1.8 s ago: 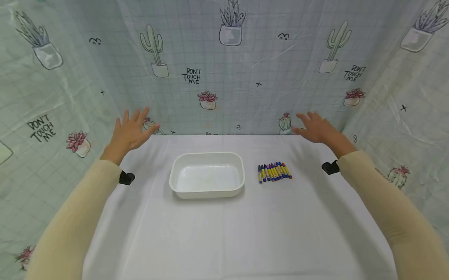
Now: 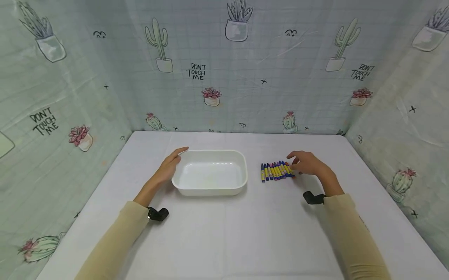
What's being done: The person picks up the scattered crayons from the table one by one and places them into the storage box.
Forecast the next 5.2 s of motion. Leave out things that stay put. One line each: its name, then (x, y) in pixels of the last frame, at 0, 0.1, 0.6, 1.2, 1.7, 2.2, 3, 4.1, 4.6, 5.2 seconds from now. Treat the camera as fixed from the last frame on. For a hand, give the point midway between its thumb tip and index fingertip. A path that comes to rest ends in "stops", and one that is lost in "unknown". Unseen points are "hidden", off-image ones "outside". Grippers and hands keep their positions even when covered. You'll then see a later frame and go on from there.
orange crayon with yellow wrapper: (289, 169) (289, 169) (289, 169) (290, 169) (289, 164) (288, 158) (272, 151) (242, 140) (232, 147) (222, 153)
right hand: (287, 164) (287, 165) (287, 167) (287, 167) (286, 162) (284, 155) (268, 149) (239, 141) (228, 147) (217, 152)

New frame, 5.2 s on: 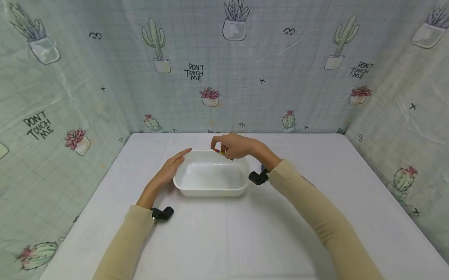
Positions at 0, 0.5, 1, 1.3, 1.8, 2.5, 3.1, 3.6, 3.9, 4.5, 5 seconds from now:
orange crayon with yellow wrapper: (223, 154) (213, 163) (205, 174) (205, 178) (203, 182) (199, 181) (198, 185) stops
right hand: (218, 153) (208, 163) (199, 173) (200, 178) (198, 182) (196, 181) (196, 185) (197, 182) (203, 175) (221, 160) (252, 153)

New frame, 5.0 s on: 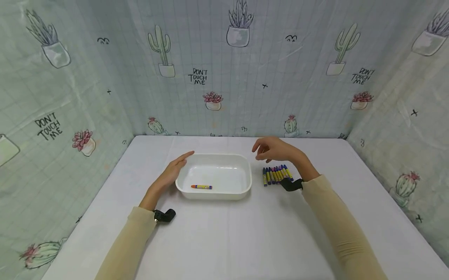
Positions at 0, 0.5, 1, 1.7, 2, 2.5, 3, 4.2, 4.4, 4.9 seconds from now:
right hand: (253, 155) (278, 161) (286, 169) stops

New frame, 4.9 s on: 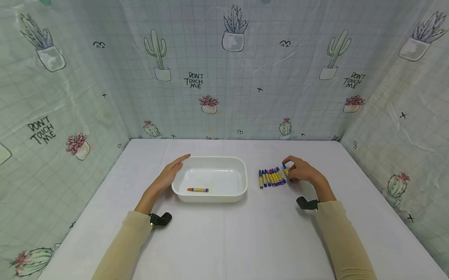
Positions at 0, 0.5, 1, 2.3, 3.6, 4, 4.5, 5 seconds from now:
blue crayon with yellow wrapper: (287, 173) (286, 169) (280, 166) (240, 156) (202, 175) (198, 180) (198, 183) (197, 186)
right hand: (284, 170) (282, 167) (277, 164) (235, 155) (197, 175) (193, 180) (195, 184) (195, 186)

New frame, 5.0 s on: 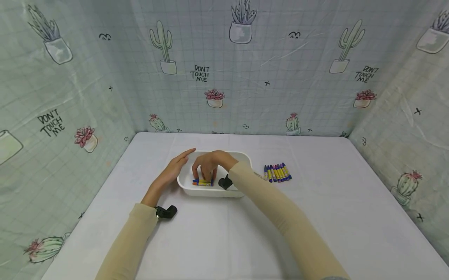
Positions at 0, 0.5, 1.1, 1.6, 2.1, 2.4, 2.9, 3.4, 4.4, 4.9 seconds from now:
right hand: (200, 181) (201, 179) (206, 167) (220, 159) (240, 154) (258, 154) (278, 161) (284, 164) (286, 168) (286, 167)

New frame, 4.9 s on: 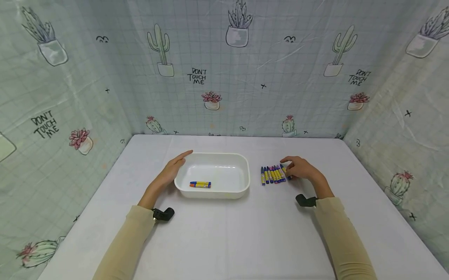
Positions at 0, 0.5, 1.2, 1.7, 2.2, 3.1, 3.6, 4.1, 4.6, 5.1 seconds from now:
dark blue crayon with yellow wrapper: (286, 172) (287, 172) (288, 171) (286, 169) (283, 166) (261, 155) (247, 153) (230, 155) (215, 165) (206, 172)
right hand: (282, 169) (283, 170) (283, 168) (282, 167) (278, 163) (256, 153) (240, 152) (224, 154) (209, 164) (199, 173)

